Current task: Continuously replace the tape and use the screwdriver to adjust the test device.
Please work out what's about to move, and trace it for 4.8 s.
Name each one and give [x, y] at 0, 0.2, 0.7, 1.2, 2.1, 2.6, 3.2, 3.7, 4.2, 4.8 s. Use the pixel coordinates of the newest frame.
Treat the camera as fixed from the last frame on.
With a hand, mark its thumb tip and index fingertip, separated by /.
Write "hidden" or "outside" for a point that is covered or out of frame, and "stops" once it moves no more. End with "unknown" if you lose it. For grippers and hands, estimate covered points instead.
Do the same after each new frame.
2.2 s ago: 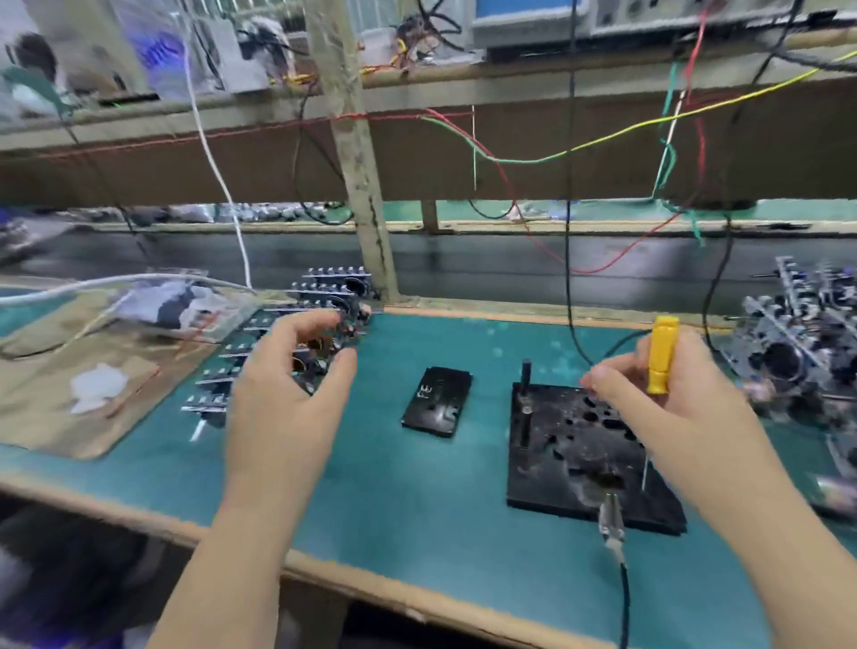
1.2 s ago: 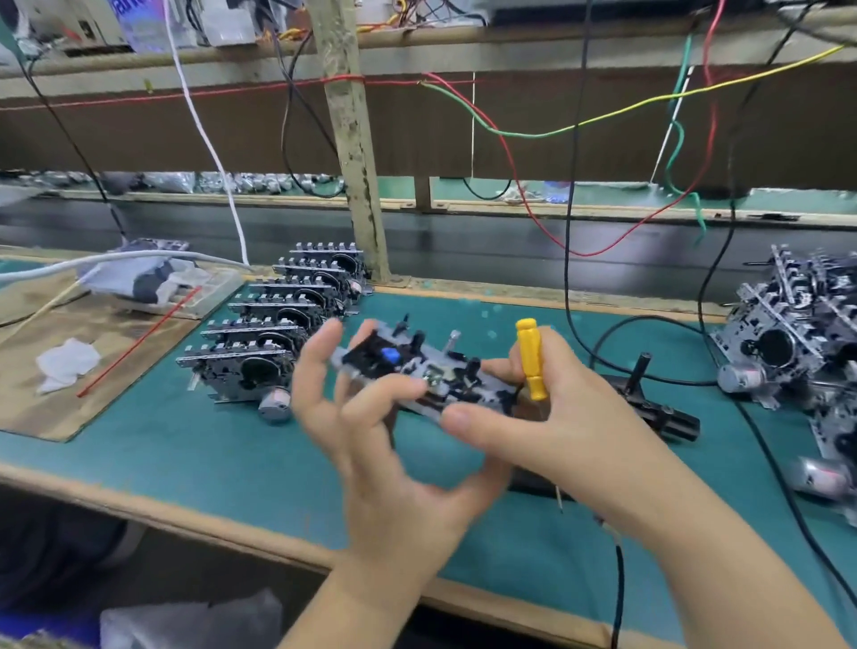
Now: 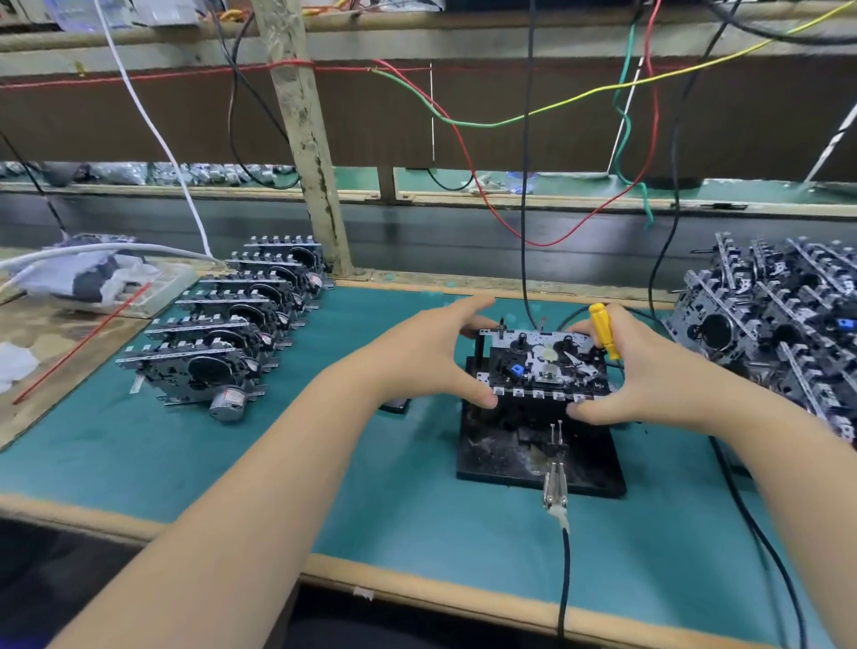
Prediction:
yellow-handled screwdriver: [609, 345] [639, 339] [638, 340] [656, 347] [648, 368] [647, 378] [657, 322] [653, 303] [651, 337] [636, 340]
black cassette tape marked FE: [396, 403] [396, 403] [402, 374] [568, 338] [572, 350] [561, 340] [555, 312] [559, 318] [584, 320] [590, 337]
metal test probe with black cable: [556, 484] [556, 484] [556, 484] [556, 484] [556, 484] [558, 424] [559, 420] [557, 422] [552, 424] [547, 419]
left hand: [488, 405]/[489, 295] [488, 405]/[488, 301] [425, 406]/[385, 353] [521, 352]/[545, 331] [524, 414]/[534, 354] [558, 436]/[550, 368] [567, 423]/[552, 349] [567, 428]/[546, 356] [562, 436]/[542, 359] [557, 435]/[548, 362]
right hand: [564, 414]/[572, 338] [595, 418]/[599, 330] [592, 414]/[595, 318] [589, 394]/[594, 323] [597, 342]/[610, 355] [599, 361]/[597, 360] [623, 327]/[622, 302] [624, 302]/[611, 292] [584, 378]/[585, 349] [582, 391]/[579, 366]

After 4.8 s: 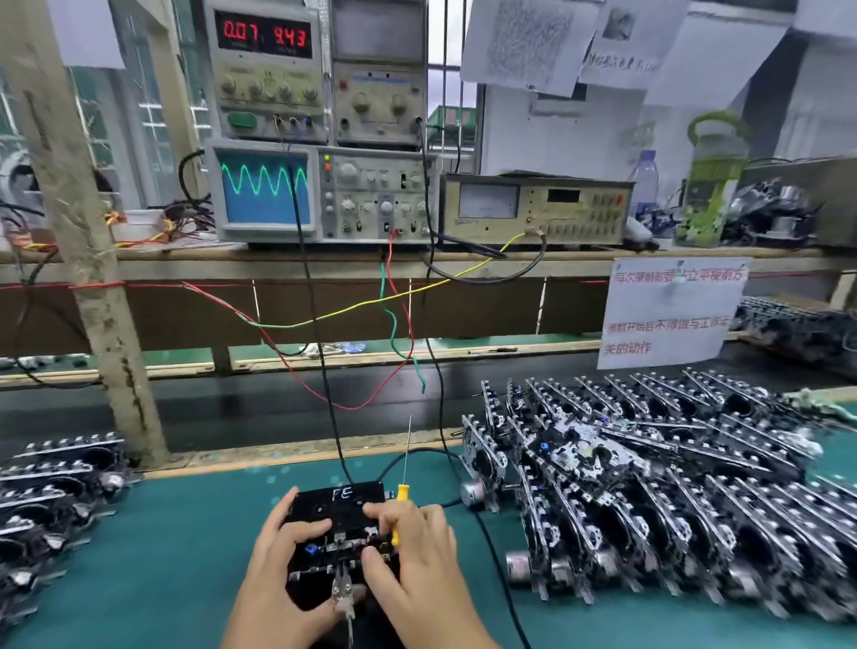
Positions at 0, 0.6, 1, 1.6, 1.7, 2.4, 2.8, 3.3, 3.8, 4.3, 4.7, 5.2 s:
yellow-handled screwdriver: [403, 492] [407, 486] [407, 484] [407, 482] [408, 481] [434, 493] [390, 487] [472, 436] [637, 330] [633, 388] [372, 455] [281, 505]
black cassette tape marked FE: [339, 510] [341, 510] [339, 508] [338, 511] [338, 512] [319, 487] [212, 598] [205, 621] stops
metal tape deck mechanism: [341, 542] [341, 542] [341, 542] [341, 542] [341, 542] [341, 542] [337, 537] [386, 451] [590, 386] [579, 406] hidden hidden
metal test probe with black cable: [343, 589] [342, 589] [343, 587] [345, 590] [344, 605] outside stops
left hand: [361, 601]/[340, 528] [365, 600]/[342, 528] [359, 595]/[341, 529] [358, 603]/[337, 526] [341, 608]/[334, 527] [328, 482]/[310, 457] [220, 626]/[219, 598] [374, 503]/[354, 431] [521, 478]/[512, 430] [431, 532]/[440, 493] [166, 570]/[167, 526] [12, 613]/outside
right hand: [362, 553]/[366, 526] [359, 561]/[375, 518] [355, 574]/[374, 516] [366, 562]/[383, 521] [364, 562]/[384, 524] [382, 562]/[399, 535] [375, 560]/[373, 536] [413, 472]/[458, 442] [597, 394]/[619, 369] [603, 427]/[613, 416] [332, 524]/[346, 501] [238, 567]/[245, 543]

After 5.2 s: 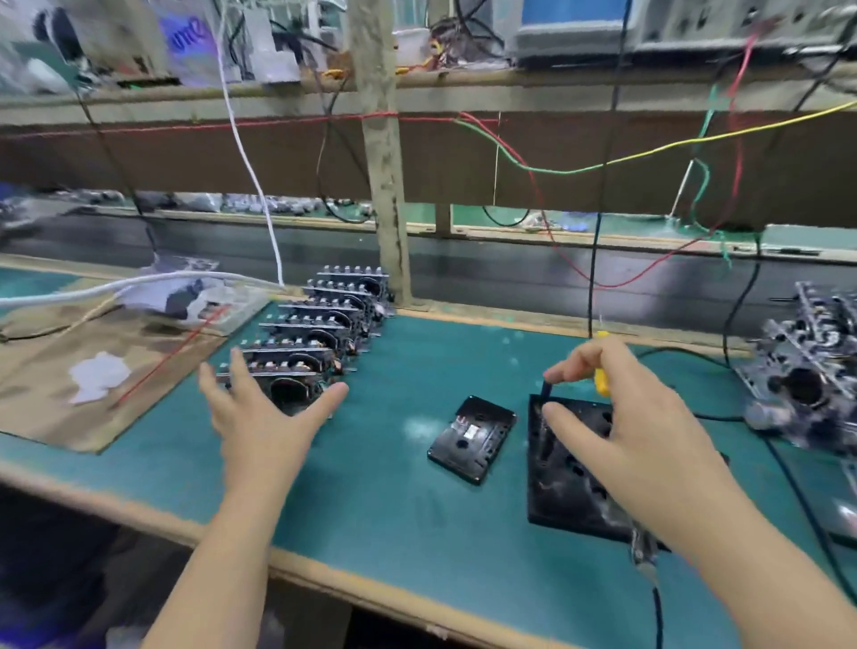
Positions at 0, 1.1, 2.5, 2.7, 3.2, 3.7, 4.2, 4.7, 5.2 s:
yellow-handled screwdriver: [603, 364] [614, 411] [717, 368] [727, 357] [725, 386] [728, 386] [723, 388] [720, 399] [724, 403]
black cassette tape marked FE: [473, 438] [473, 438] [473, 438] [473, 438] [473, 438] [624, 380] [637, 392] [627, 388] [623, 390]
metal tape deck mechanism: [279, 388] [519, 413] [611, 409] [616, 403] [617, 414] [621, 417] [631, 424] stops
metal test probe with black cable: [644, 546] [644, 546] [644, 546] [644, 546] [644, 546] [644, 546] [644, 546] [644, 546] [641, 470]
left hand: [345, 387]/[237, 348] [575, 467]/[548, 397] [559, 443]/[560, 352] [560, 438]/[562, 339] [536, 462]/[520, 356] [601, 408]/[605, 376] [617, 412]/[620, 386] [593, 438]/[620, 389] [637, 483]/[625, 406]
right hand: [545, 411]/[562, 391] [533, 481]/[583, 413] [679, 464]/[703, 384] [684, 457]/[709, 372] [677, 472]/[709, 400] [676, 467]/[713, 400] [656, 379]/[705, 382] [659, 381]/[704, 388] [665, 382]/[706, 391]

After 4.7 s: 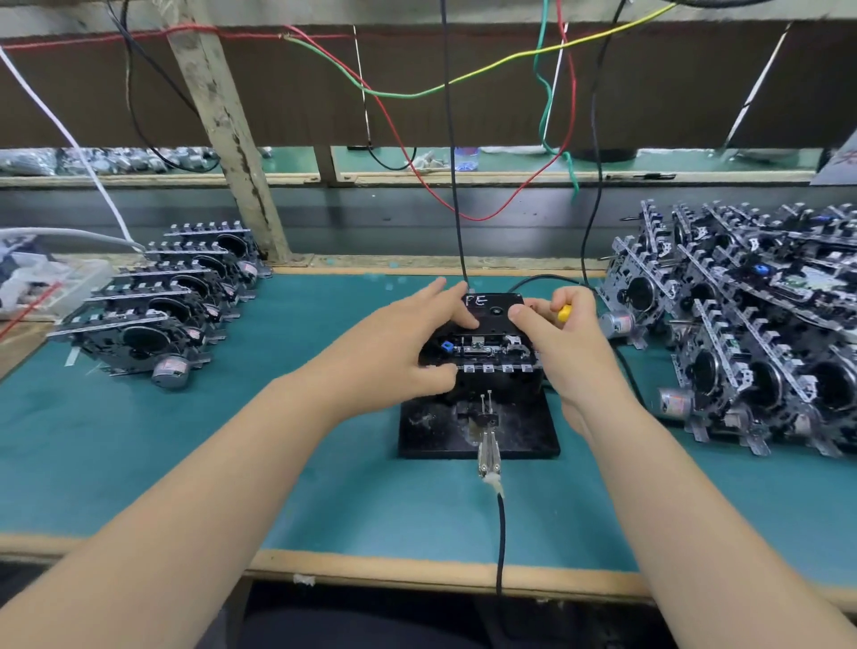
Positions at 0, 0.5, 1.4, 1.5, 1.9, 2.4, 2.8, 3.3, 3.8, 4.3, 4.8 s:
yellow-handled screwdriver: [564, 314] [567, 317] [617, 247] [600, 258] [570, 284] [549, 249] [517, 246] [501, 261] [493, 253] [490, 255] [544, 294]
metal test probe with black cable: [489, 455] [490, 390] stops
left hand: [452, 368]/[475, 317] [496, 403]/[478, 332] [497, 398]/[476, 325] [502, 399]/[479, 328] [502, 400]/[480, 326] [499, 399]/[480, 328] [497, 399]/[475, 327] [498, 400]/[477, 330] [496, 403]/[481, 333] [499, 402]/[478, 329] [500, 411]/[476, 323]
right hand: [514, 304]/[551, 306] [518, 305]/[552, 308] [650, 219]/[597, 216] [641, 221]/[585, 236] [549, 287]/[533, 283] [534, 255]/[516, 258] [506, 242]/[507, 251] [491, 258]/[493, 271] [468, 255]/[475, 216] [475, 254]/[476, 229] [539, 285]/[523, 313]

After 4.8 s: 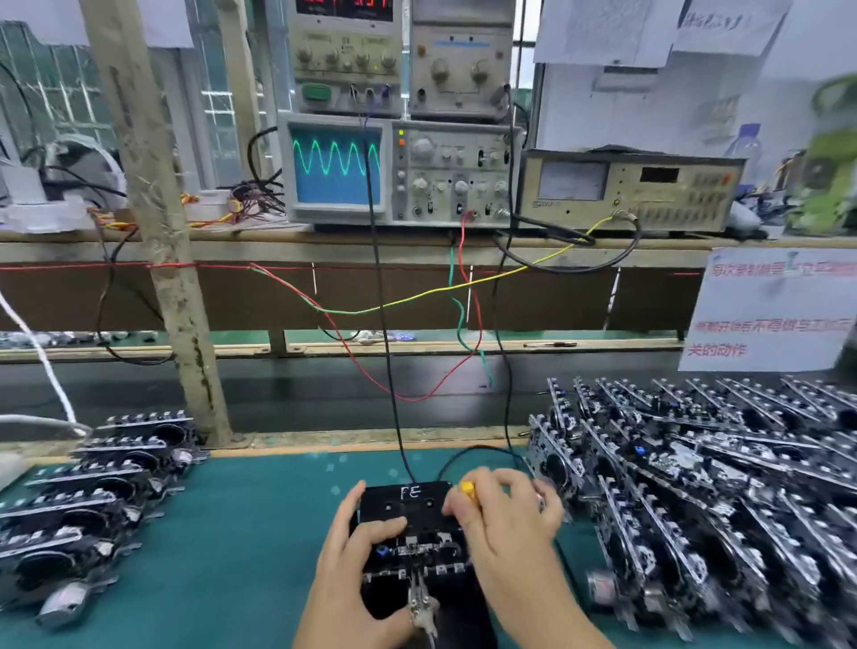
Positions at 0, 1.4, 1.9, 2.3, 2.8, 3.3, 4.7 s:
yellow-handled screwdriver: [467, 490] [480, 536] [481, 536] [481, 534] [482, 535] [483, 538] [455, 531]
black cassette tape marked FE: [408, 511] [413, 518] [412, 518] [413, 515] [414, 515] [412, 517] [286, 558]
metal test probe with black cable: [422, 604] [419, 600] [420, 601] [420, 599] [419, 600] [421, 600] outside
left hand: [437, 622]/[409, 522] [437, 616]/[419, 533] [436, 613]/[414, 528] [437, 616]/[417, 532] [437, 613]/[416, 532] [433, 614]/[415, 529] [366, 553]/[376, 513]
right hand: [461, 483]/[451, 508] [455, 569]/[454, 519] [446, 571]/[453, 518] [441, 572]/[451, 518] [443, 572]/[453, 518] [440, 571]/[454, 518] [436, 550]/[437, 516]

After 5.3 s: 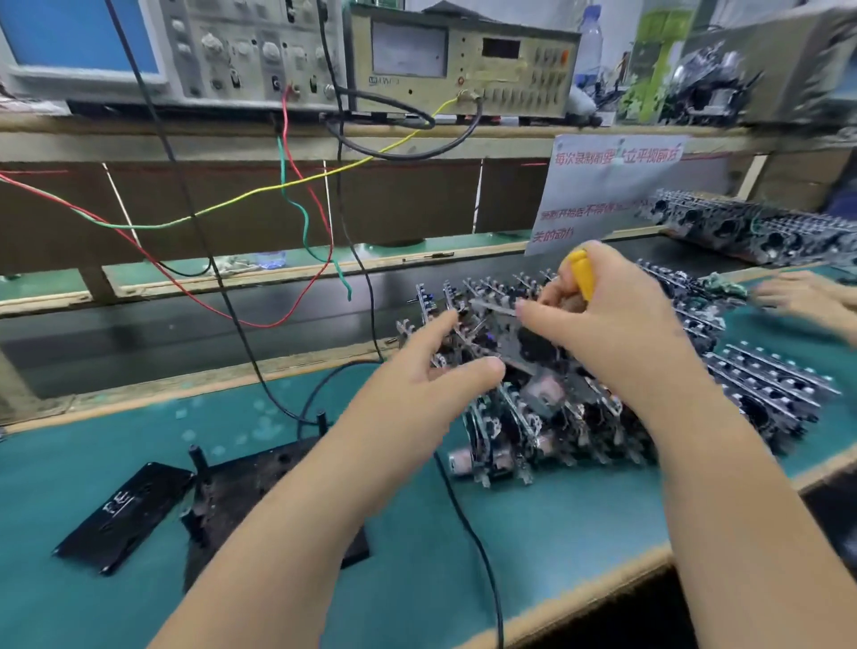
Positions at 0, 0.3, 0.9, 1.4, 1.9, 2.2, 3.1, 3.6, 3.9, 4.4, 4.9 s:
yellow-handled screwdriver: [585, 278] [623, 294] [394, 351] [230, 446] [142, 488] [190, 474] [324, 392] [332, 397] [338, 402] [340, 409] [340, 416]
black cassette tape marked FE: [126, 517] [126, 517] [126, 517] [126, 517] [126, 517] [126, 517] [120, 514] [117, 512] [219, 449] [253, 435] [247, 439]
metal tape deck mechanism: [525, 341] [586, 317] hidden hidden hidden hidden hidden hidden hidden hidden hidden
metal tape deck mechanism: outside outside outside outside outside [87, 503] [252, 464] [251, 464] [260, 468] [267, 471] [267, 471]
left hand: [503, 362]/[467, 292] [526, 367]/[476, 304] [120, 462]/[84, 384] outside [41, 592]/outside [229, 539]/[9, 427] [215, 522]/[185, 389] [144, 531]/[125, 478] [226, 471]/[238, 443] [228, 454]/[256, 427] [231, 509]/[239, 451]
right hand: [518, 306]/[562, 300] [609, 316]/[621, 307] [348, 378]/[346, 327] [173, 476]/[194, 456] [22, 527]/[116, 488] [89, 550]/[170, 447] [317, 487]/[305, 399] [316, 492]/[316, 411] [318, 488]/[319, 416] [291, 404]/[318, 403] [291, 412]/[318, 399]

